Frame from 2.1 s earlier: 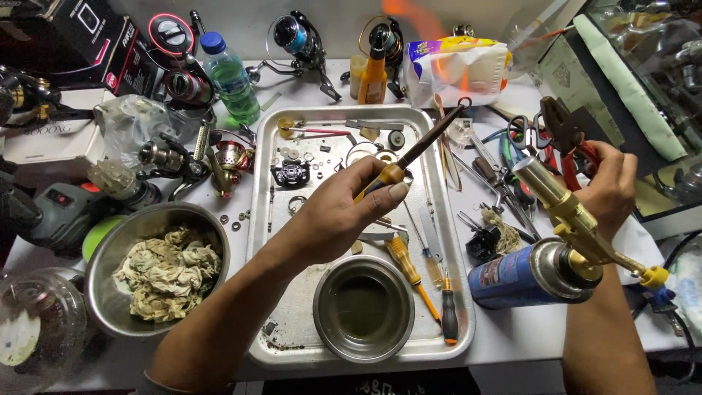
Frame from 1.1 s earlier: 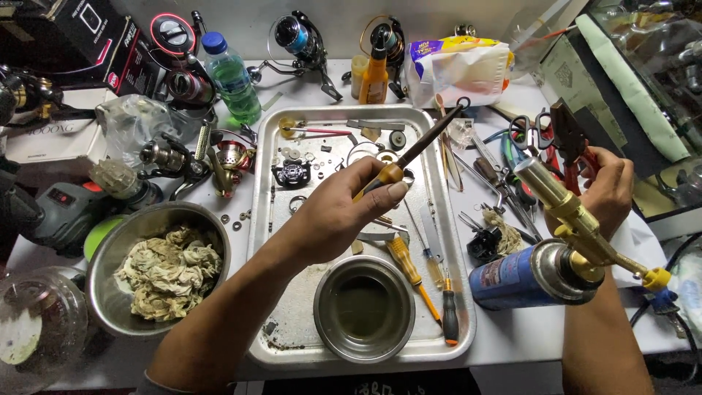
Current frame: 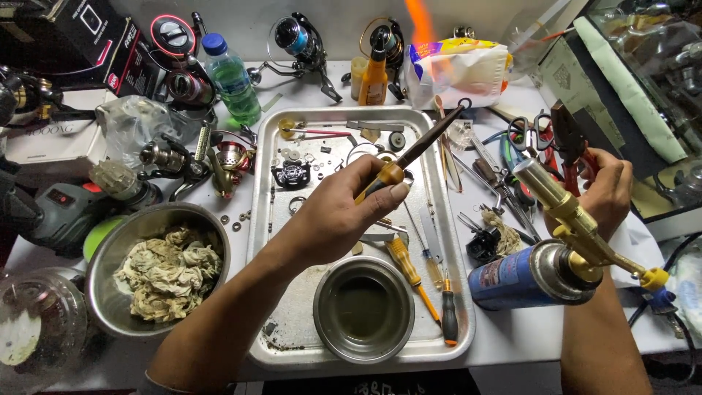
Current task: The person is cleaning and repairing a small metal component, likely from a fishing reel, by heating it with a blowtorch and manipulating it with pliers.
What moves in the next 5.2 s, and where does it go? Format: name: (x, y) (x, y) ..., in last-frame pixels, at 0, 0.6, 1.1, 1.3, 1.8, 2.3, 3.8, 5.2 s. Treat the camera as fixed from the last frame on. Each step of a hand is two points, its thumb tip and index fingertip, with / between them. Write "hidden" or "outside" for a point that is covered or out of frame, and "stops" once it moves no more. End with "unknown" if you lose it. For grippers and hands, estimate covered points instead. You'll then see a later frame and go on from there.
yellow-handled needle-nose pliers: (403, 163) (403, 164) (403, 165) (402, 165) (402, 165) (402, 166) (390, 145) (397, 164)
left hand: (403, 190)/(396, 191) (406, 189)/(399, 190) (405, 190)/(395, 193) (404, 190)/(396, 192) (405, 190)/(394, 194) (407, 196)/(391, 192) (385, 162)/(361, 140) (399, 195)/(383, 194)
right hand: (553, 170)/(589, 155) (551, 173)/(589, 155) (559, 171)/(588, 155) (548, 168)/(588, 155) (551, 169)/(588, 156) (558, 173)/(590, 154) (551, 168)/(590, 154) (570, 185)/(598, 156)

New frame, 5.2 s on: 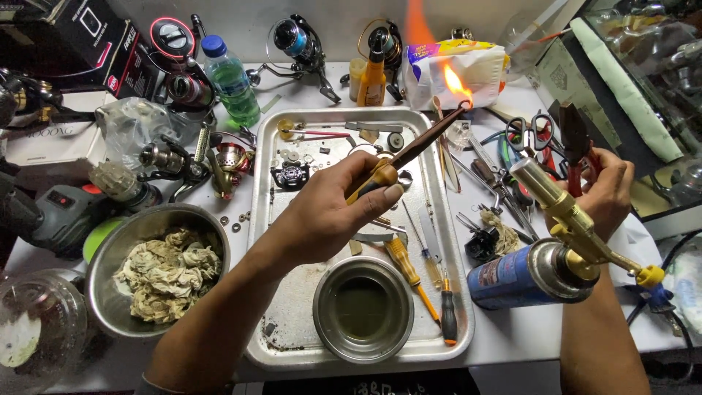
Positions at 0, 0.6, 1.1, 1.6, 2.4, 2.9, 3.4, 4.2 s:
yellow-handled needle-nose pliers: (396, 163) (397, 167) (398, 167) (395, 164) (384, 172) (372, 207) (343, 197) (398, 169)
red-handled pliers: (577, 151) (613, 146) (654, 128) (677, 76) (593, 81) (584, 106) outside outside
small metal ring: (466, 105) (467, 107) (467, 108) (464, 106) (461, 113) (461, 156) (410, 130) (466, 110)
left hand: (398, 194)/(382, 193) (394, 193)/(394, 194) (397, 193)/(395, 195) (397, 191)/(389, 193) (383, 202)/(378, 198) (367, 242)/(368, 228) (345, 232)/(346, 221) (404, 195)/(395, 192)
right hand: (567, 184)/(594, 155) (606, 180)/(629, 149) (652, 155)/(657, 120) (701, 86)/(659, 87) (681, 94)/outside outside/(679, 12) outside/(699, 221) (635, 272)/(642, 254)

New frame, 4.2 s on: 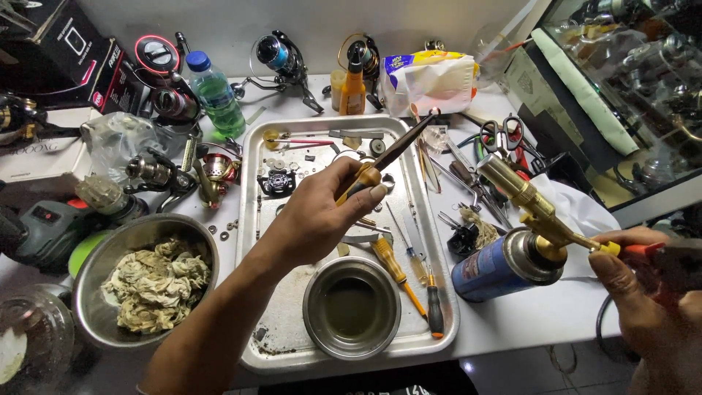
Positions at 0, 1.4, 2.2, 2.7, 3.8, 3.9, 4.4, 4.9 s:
yellow-handled needle-nose pliers: (376, 168) (325, 266) (316, 236) (324, 237) (324, 238) (323, 239) (325, 242) (316, 231)
red-handled pliers: (664, 263) (507, 206) (487, 173) (470, 146) (461, 156) (460, 158) (466, 170) (514, 134)
small metal ring: (434, 112) (402, 227) (381, 182) (392, 188) (394, 194) (394, 194) (398, 202) (378, 190)
left hand: (383, 191)/(375, 190) (324, 293)/(319, 283) (313, 264)/(323, 252) (319, 265)/(327, 247) (320, 266)/(326, 256) (320, 266)/(326, 252) (317, 277)/(330, 248) (312, 268)/(316, 241)
right hand: (597, 254)/(602, 238) (584, 205)/(567, 115) unknown

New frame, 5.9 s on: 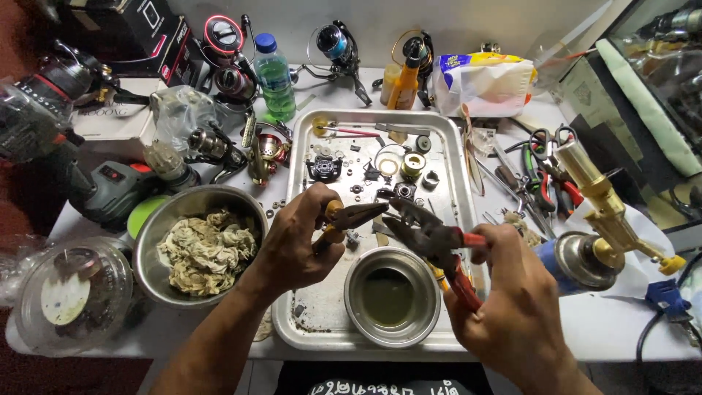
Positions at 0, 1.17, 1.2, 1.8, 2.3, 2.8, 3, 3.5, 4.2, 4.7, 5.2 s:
yellow-handled needle-nose pliers: (339, 219) (342, 224) (342, 224) (336, 233) (331, 244) (329, 245) (326, 241) (309, 229) (352, 230) (379, 228) (356, 224)
red-handled pliers: (448, 248) (427, 239) (427, 239) (419, 245) (416, 254) (411, 252) (410, 251) (413, 211) (507, 323) (617, 369) (607, 294)
small metal ring: (389, 206) (382, 217) (382, 217) (378, 223) (377, 231) (370, 228) (368, 228) (349, 191) (415, 214) (431, 194) (400, 184)
left hand: (332, 239)/(334, 209) (340, 235)/(349, 226) (339, 236)/(348, 228) (330, 241)/(335, 237) (319, 258)/(324, 250) (311, 269)/(318, 261) (313, 255)/(318, 243) (306, 257)/(307, 243) (321, 259)/(339, 227) (372, 254)/(377, 237) (368, 241)/(359, 232)
right hand: (458, 284)/(475, 239) (438, 273)/(439, 228) (439, 273)/(439, 228) (437, 284)/(430, 239) (427, 290)/(421, 244) (425, 292)/(421, 251) (426, 291)/(420, 259) (407, 267)/(388, 246) (511, 386)/(476, 338) (563, 352)/(580, 353) (531, 278)/(586, 252)

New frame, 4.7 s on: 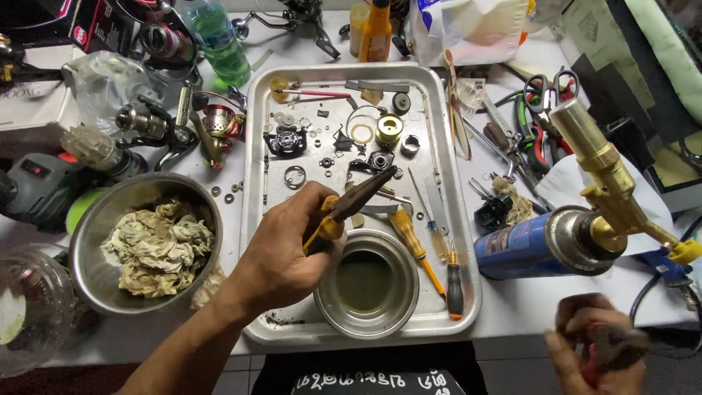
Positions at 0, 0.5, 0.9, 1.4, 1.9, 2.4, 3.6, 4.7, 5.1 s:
yellow-handled needle-nose pliers: (337, 215) (309, 213) (307, 212) (303, 213) (306, 208) (306, 206) (288, 216) (311, 217) (328, 225)
red-handled pliers: (605, 349) (601, 267) (633, 246) (616, 242) (574, 179) (577, 177) (453, 195) (462, 209) (463, 217)
small metal ring: (396, 170) (358, 160) (352, 161) (347, 161) (348, 161) (354, 162) (359, 174) (376, 191) (401, 216)
blue canister blowtorch: (558, 241) (559, 228) (587, 213) (556, 220) (528, 156) (522, 135) stops
left hand: (329, 246)/(335, 225) (323, 233)/(313, 222) (320, 231)/(312, 221) (317, 230)/(309, 217) (316, 229)/(311, 217) (313, 226)/(311, 211) (282, 245)/(280, 215) (296, 247)/(299, 219) (307, 241)/(312, 213)
right hand: (548, 330)/(566, 331) (517, 251)/(580, 220) (554, 249)/(608, 200) (523, 256)/(569, 203) (503, 195)/(540, 166) (516, 189)/(548, 163) (459, 185)/(466, 151) (511, 194)/(504, 189) (509, 214)/(496, 190)

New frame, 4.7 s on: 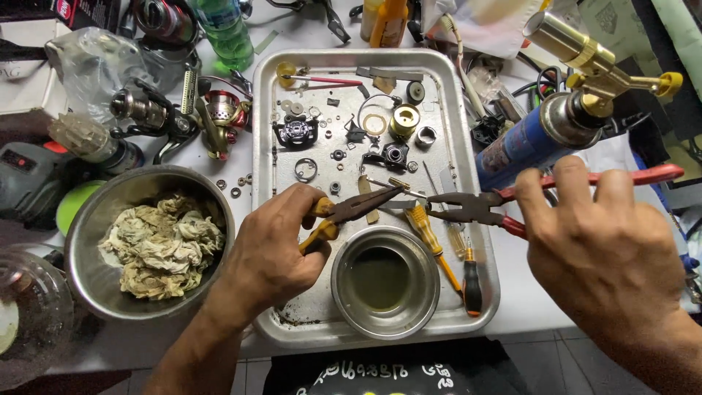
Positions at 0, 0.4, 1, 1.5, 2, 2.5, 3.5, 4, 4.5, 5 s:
yellow-handled needle-nose pliers: (335, 215) (350, 223) (349, 223) (344, 226) (338, 229) (335, 233) (337, 238) (336, 242) stops
red-handled pliers: (497, 208) (492, 216) (493, 215) (488, 215) (482, 219) (476, 222) (476, 231) (480, 236) (479, 239) (473, 245)
small metal ring: (404, 188) (426, 213) (425, 215) (418, 215) (410, 220) (406, 227) (410, 233) (409, 238) (408, 238) (404, 245)
left hand: (319, 247)/(321, 217) (327, 239)/(334, 210) (344, 229)/(336, 211) (334, 229)/(325, 209) (307, 248)/(318, 219) (302, 261)/(317, 228) (297, 262)/(312, 238) (294, 263)/(309, 237) (292, 264)/(310, 242) (297, 254)/(309, 231)
right hand: (553, 194)/(545, 189) (541, 213)/(530, 189) (525, 208)/(524, 185) (512, 200)/(521, 186) (517, 207)/(502, 182) (507, 215)/(499, 194) (494, 227)/(501, 203) (498, 223)/(505, 207) (506, 226)/(509, 212) (495, 252)/(492, 215)

